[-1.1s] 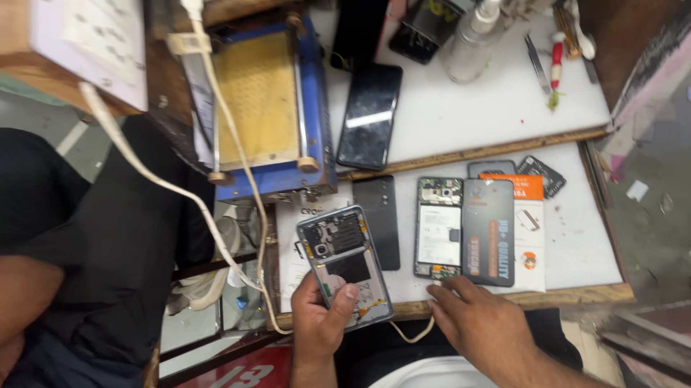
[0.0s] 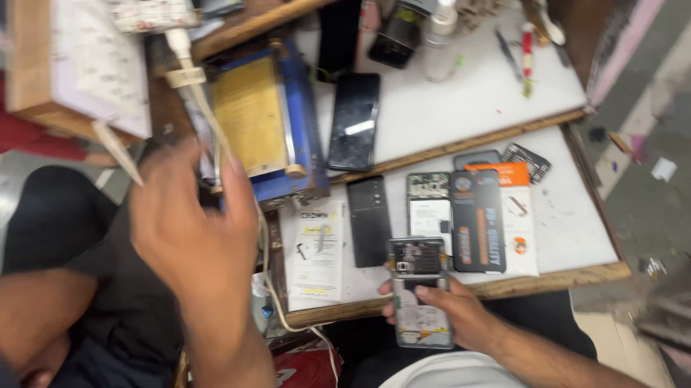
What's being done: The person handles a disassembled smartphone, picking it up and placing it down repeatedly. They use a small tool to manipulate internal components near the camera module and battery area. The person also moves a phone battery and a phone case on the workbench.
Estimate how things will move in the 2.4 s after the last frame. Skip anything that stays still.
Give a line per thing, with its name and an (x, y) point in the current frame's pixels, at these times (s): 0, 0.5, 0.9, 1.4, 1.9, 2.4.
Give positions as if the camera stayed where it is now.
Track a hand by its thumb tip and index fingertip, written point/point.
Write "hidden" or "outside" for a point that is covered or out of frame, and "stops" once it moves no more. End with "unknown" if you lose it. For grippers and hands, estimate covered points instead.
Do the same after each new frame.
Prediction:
light blue phone frame with exposed internals: (420, 292) (427, 311) (455, 317) (481, 368) (473, 381) (479, 387)
opened phone with white battery: (429, 210) (429, 210) (429, 210) (429, 210) (429, 210) (432, 241)
black HD+ Quality screen protector: (477, 220) (477, 220) (477, 220) (477, 220) (477, 220) (481, 241)
left hand: (235, 169)/(205, 153) outside outside/(130, 26) (447, 280)/(426, 281) (443, 280)/(430, 284) (450, 306)/(437, 313)
right hand: (419, 290)/(392, 267) (425, 324)/(404, 311) (453, 327)/(429, 306) (485, 381)/(457, 381) outside outside

